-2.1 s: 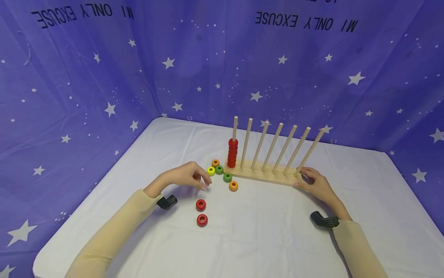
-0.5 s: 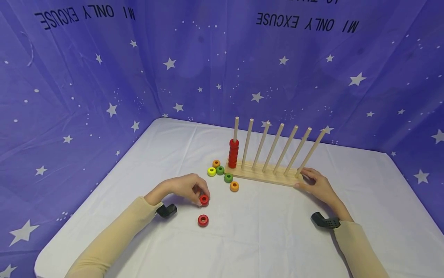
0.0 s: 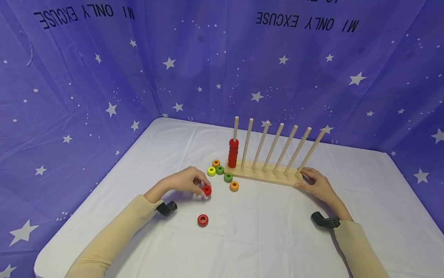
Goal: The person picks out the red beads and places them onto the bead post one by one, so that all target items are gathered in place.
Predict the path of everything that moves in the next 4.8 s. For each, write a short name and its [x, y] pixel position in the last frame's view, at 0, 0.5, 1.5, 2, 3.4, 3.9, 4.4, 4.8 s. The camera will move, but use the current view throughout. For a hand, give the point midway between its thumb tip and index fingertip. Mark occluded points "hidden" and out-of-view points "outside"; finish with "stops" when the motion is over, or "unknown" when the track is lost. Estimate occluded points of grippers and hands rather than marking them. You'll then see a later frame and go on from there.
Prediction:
red wooden bead: [207, 190] [208, 178] [213, 157] [216, 148] [232, 115] [236, 113] [238, 112] [240, 115]
left hand: [206, 194] [208, 181] [214, 160] [216, 150] [233, 116] [237, 114] [239, 113] [241, 116]

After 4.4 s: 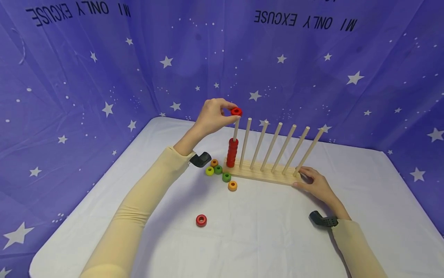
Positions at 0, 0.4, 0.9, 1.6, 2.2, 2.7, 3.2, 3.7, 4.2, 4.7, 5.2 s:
red wooden bead: [237, 112] [238, 115] [235, 117] [234, 125] [233, 132] [232, 137] stops
left hand: [238, 113] [239, 115] [236, 119] [234, 126] [233, 134] [233, 139] [233, 140] [226, 146] [216, 164] [206, 190] [199, 214]

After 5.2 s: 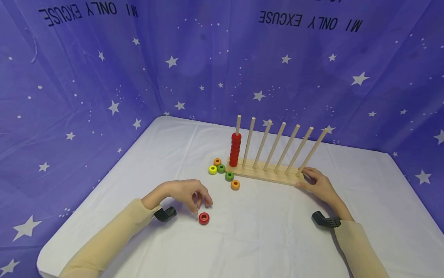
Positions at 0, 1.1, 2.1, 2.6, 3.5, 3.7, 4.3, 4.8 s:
red wooden bead: [204, 219] [208, 216] [213, 191] [216, 174] [226, 140] [230, 134] [233, 119] [237, 113]
left hand: [202, 212] [207, 220] [212, 194] [215, 177] [227, 143] [229, 135] [233, 119] [238, 114]

